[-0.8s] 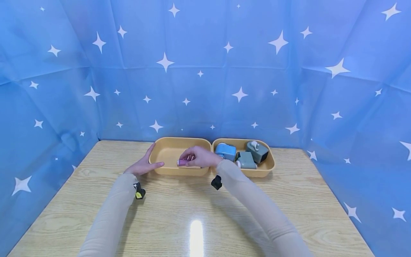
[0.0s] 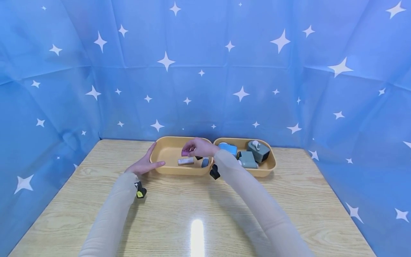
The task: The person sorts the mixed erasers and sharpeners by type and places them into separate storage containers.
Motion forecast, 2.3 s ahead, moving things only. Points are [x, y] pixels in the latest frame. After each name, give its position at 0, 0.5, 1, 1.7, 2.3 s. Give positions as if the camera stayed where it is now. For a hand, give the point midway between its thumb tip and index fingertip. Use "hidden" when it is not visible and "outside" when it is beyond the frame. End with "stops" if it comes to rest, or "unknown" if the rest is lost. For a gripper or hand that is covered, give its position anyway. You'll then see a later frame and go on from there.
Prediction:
right hand: [189, 154] [190, 150] [193, 150] [193, 159] [196, 164]

